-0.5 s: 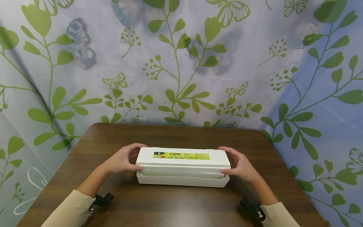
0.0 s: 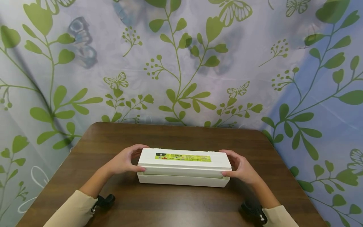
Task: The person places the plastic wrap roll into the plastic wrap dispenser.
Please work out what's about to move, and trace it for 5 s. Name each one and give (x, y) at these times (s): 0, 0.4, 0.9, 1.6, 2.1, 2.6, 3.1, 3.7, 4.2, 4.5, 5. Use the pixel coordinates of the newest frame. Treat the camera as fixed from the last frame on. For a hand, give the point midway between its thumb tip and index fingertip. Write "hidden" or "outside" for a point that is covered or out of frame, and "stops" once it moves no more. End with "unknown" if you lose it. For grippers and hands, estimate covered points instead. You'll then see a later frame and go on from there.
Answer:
left hand: (149, 159) (150, 160) (149, 163) (149, 163) (149, 163) (148, 165) stops
right hand: (224, 163) (224, 165) (225, 166) (224, 167) (224, 167) (224, 168) stops

